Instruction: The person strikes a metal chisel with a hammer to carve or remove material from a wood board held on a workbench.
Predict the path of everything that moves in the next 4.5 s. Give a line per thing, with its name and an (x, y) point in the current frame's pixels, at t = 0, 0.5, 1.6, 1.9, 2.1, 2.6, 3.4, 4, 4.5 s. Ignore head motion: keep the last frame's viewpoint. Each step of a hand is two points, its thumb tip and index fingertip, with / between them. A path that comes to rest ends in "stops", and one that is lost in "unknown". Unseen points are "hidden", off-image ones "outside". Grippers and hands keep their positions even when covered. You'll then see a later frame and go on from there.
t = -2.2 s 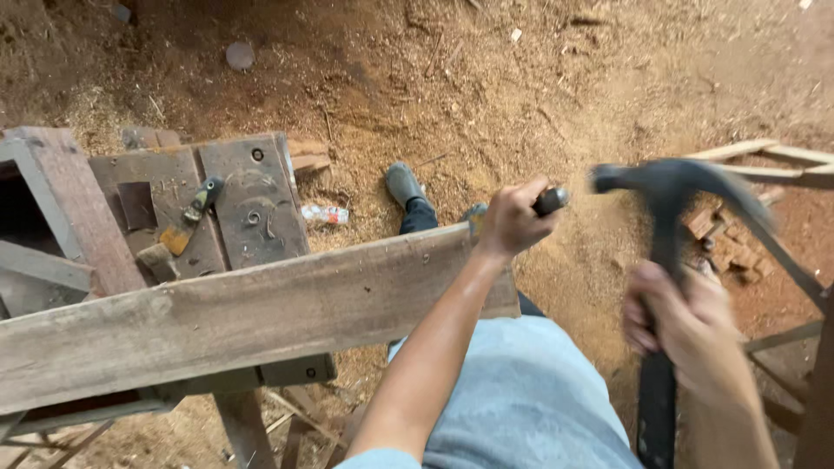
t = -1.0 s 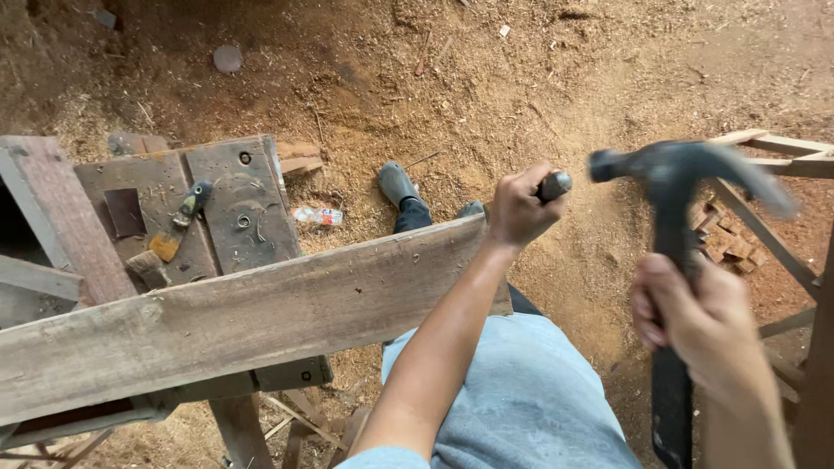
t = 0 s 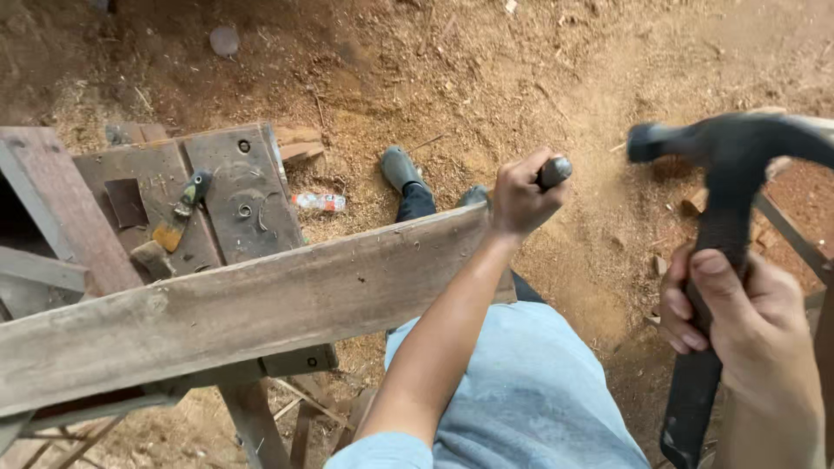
black claw hammer: (722, 238) (689, 241) (737, 236) (642, 255) (708, 242) (664, 235) (692, 239) (745, 238) (739, 246)
black-handled metal chisel: (533, 185) (534, 200) (534, 194) (527, 200) (524, 188) (523, 193) (539, 200) (536, 193) (524, 184)
left hand: (555, 179)/(554, 190) (562, 181)/(561, 186) (555, 182)/(553, 188) (558, 182)/(553, 187) (550, 176)/(546, 186) (545, 167)/(544, 172) (568, 172)/(567, 167) (564, 172)/(559, 184) (549, 162)/(548, 172)
right hand: (692, 253)/(668, 276) (654, 258)/(650, 282) (697, 259)/(692, 284) (624, 258)/(631, 290) (680, 272)/(669, 290) (653, 251)/(651, 276) (676, 247)/(669, 268) (701, 253)/(692, 278) (725, 287)/(709, 305)

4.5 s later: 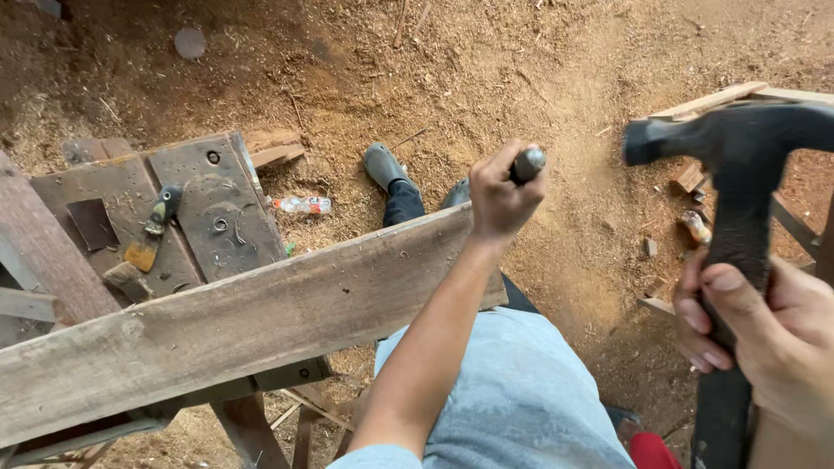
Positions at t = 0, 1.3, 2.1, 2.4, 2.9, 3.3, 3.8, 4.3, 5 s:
black claw hammer: (740, 241) (699, 199) (691, 195) (647, 212) (698, 211) (708, 213) (740, 203) (672, 226) (739, 206)
left hand: (538, 156)/(538, 167) (558, 156)/(547, 171) (540, 155)/(538, 165) (554, 153)/(549, 164) (547, 157)/(542, 169) (545, 163)/(542, 172) (557, 167)/(549, 178) (539, 160)/(536, 172) (532, 163)/(525, 179)
right hand: (726, 285)/(709, 303) (668, 229)/(667, 239) (659, 217)/(666, 251) (641, 240)/(646, 260) (666, 232)/(664, 251) (667, 241)/(667, 256) (686, 241)/(685, 262) (629, 247)/(635, 269) (670, 239)/(675, 263)

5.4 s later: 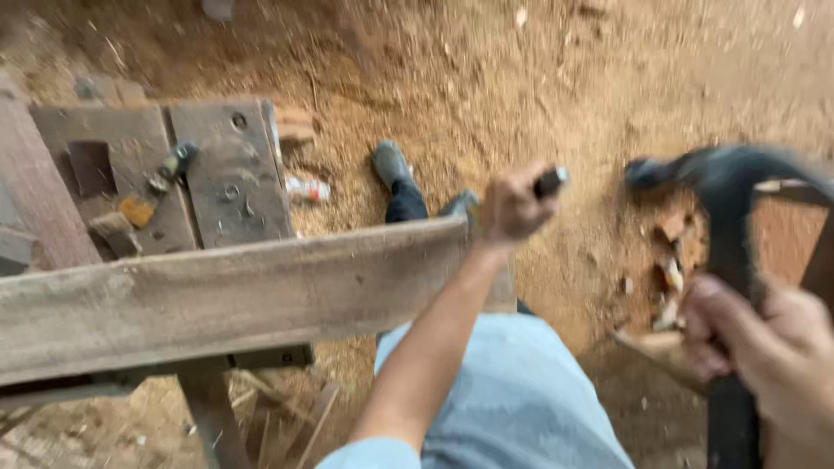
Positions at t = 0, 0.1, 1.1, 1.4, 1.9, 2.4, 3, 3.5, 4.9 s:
black claw hammer: (730, 258) (749, 248) (652, 255) (707, 240) (655, 250) (720, 277) (659, 256) (632, 265) (681, 253)
black-handled metal chisel: (525, 194) (530, 199) (522, 197) (529, 200) (530, 205) (525, 198) (518, 197) (506, 205) (492, 203)
left hand: (562, 177)/(554, 192) (563, 175)/(552, 191) (554, 179)/(554, 186) (561, 180)/(555, 195) (570, 191)/(564, 191) (553, 185)/(547, 195) (540, 184)/(538, 191) (547, 180)/(545, 188) (520, 190)/(516, 198)
right hand: (692, 278)/(691, 297) (699, 272)/(694, 291) (641, 291)/(652, 311) (677, 277)/(673, 293) (638, 277)/(649, 306) (682, 301)/(672, 316) (633, 273)/(634, 303) (617, 287)/(624, 311) (639, 279)/(640, 301)

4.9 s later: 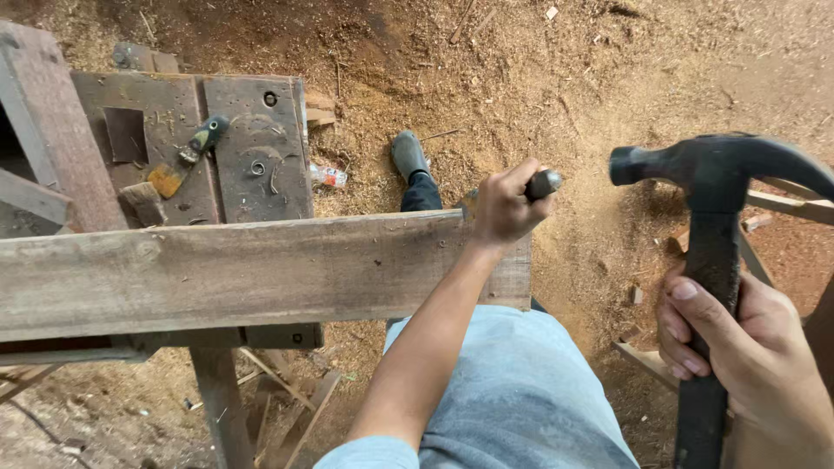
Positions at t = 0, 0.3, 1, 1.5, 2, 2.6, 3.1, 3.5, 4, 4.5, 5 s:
black claw hammer: (713, 257) (718, 258) (723, 260) (658, 245) (719, 265) (616, 265) (663, 289) (667, 288) (660, 279) (601, 262) (615, 297)
black-handled metal chisel: (519, 197) (519, 200) (552, 195) (533, 191) (529, 184) (519, 190) (519, 208) (505, 198) (506, 194) (486, 191) (476, 214)
left hand: (548, 186)/(543, 194) (551, 181)/(544, 192) (581, 178)/(577, 187) (574, 176)/(572, 177) (558, 167)/(552, 173) (558, 186)/(549, 190) (556, 185)/(546, 191) (535, 179)/(529, 183) (536, 182)/(531, 190) (538, 182)/(528, 183) (520, 190)/(500, 202)
right hand: (667, 279)/(665, 302) (690, 298)/(688, 319) (686, 285)/(680, 302) (650, 268)/(643, 286) (672, 288)/(674, 309) (592, 276)/(596, 297) (624, 290)/(617, 314) (632, 307)/(623, 318) (614, 291)/(609, 310) (584, 281)/(591, 309) (588, 312)/(586, 338)

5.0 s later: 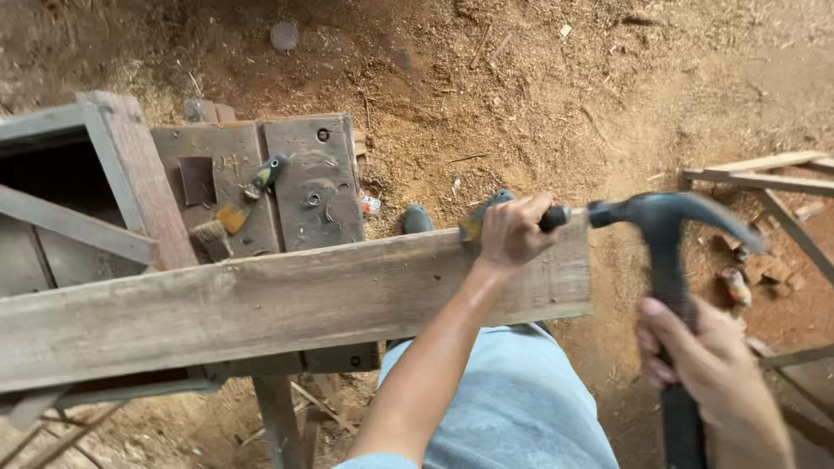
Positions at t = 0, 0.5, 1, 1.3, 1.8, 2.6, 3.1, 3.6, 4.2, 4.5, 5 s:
black claw hammer: (669, 287) (667, 311) (632, 293) (610, 299) (581, 286) (536, 310) (581, 276) (540, 269) (594, 259) (541, 273) (553, 281)
black-handled metal chisel: (519, 225) (509, 230) (484, 223) (473, 213) (465, 221) (447, 224) (454, 222) stops
left hand: (559, 199)/(541, 212) (548, 209)/(535, 220) (517, 204)/(514, 216) (501, 203)/(497, 215) (497, 200)/(488, 214) (472, 209)/(470, 216) (482, 212)/(480, 220) (477, 203)/(478, 211) (479, 200)/(479, 206) (481, 198)/(480, 209) (480, 195)/(482, 197)
right hand: (645, 304)/(646, 328) (635, 309)/(632, 326) (604, 316)/(602, 335) (576, 317)/(581, 340) (547, 307)/(550, 325) (500, 336)/(511, 341) (542, 318)/(547, 322) (521, 292)/(528, 304) (545, 300)/(545, 312) (528, 305)/(533, 317) (532, 305)/(537, 319)

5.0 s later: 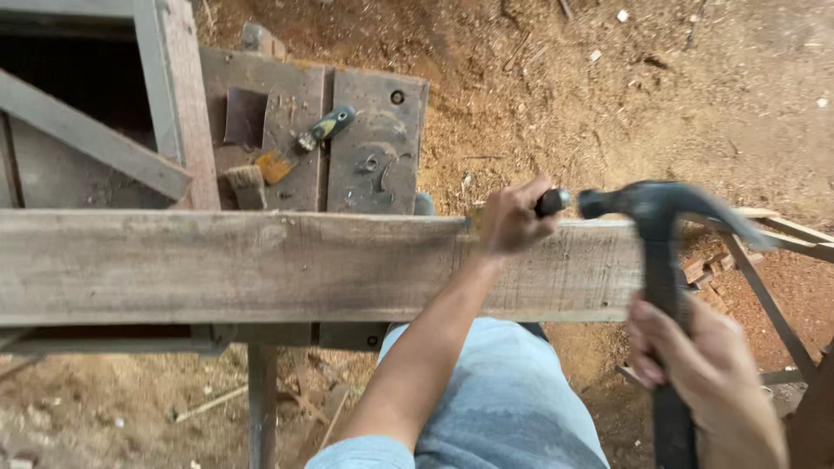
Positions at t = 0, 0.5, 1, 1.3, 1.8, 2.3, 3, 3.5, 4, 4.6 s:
black claw hammer: (662, 283) (749, 272) (700, 289) (662, 284) (654, 311) (666, 290) (657, 295) (698, 317) (767, 325) (635, 312)
black-handled metal chisel: (524, 211) (539, 196) (538, 207) (537, 214) (508, 218) (539, 217) (549, 222) (550, 232) (548, 224) (521, 224)
left hand: (558, 192)/(558, 195) (564, 195)/(563, 201) (566, 201)/(565, 207) (577, 203)/(575, 205) (546, 196)/(546, 196) (570, 200)/(574, 192) (582, 219)/(576, 223) (580, 217)/(575, 225) (580, 218)/(574, 228) (554, 215)/(550, 226)
right hand: (636, 303)/(633, 318) (705, 326)/(695, 329) (663, 321)/(660, 331) (635, 295)/(625, 303) (651, 340)/(642, 352) (643, 299)/(638, 319) (637, 318)/(633, 332) (671, 326)/(663, 341) (713, 329)/(701, 341) (615, 325)/(625, 353)

